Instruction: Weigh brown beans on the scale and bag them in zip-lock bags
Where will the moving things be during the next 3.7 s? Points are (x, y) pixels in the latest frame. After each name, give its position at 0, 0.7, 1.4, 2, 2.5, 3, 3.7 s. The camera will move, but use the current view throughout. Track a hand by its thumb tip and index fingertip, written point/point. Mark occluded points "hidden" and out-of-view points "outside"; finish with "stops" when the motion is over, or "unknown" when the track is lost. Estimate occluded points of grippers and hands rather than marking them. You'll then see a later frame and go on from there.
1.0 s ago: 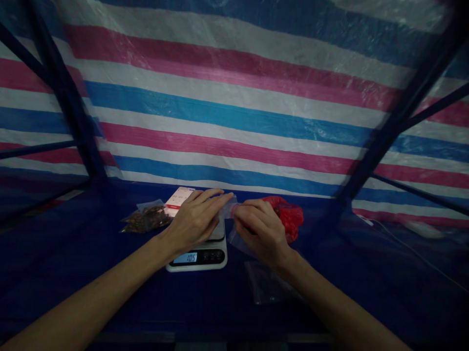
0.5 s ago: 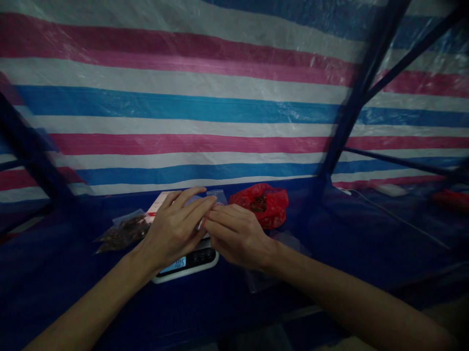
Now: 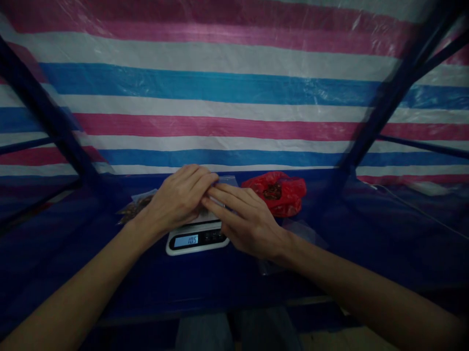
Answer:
small clear zip-lock bag: (202, 190) (185, 181) (195, 187) stops
portion of brown beans: hidden (205, 198) (212, 184) (211, 187) hidden hidden (197, 190)
left hand: (208, 191)/(220, 180) (188, 177)/(197, 165) (198, 189)/(200, 181) (202, 192)/(203, 183) (207, 193)/(206, 184) (212, 186)/(209, 180) (202, 166)/(202, 175)
right hand: (226, 216)/(202, 205) (192, 209)/(201, 172) (206, 192)/(216, 177) (204, 195)/(207, 184) (210, 187)/(195, 178) (222, 173)/(211, 158) (223, 199)/(230, 200)

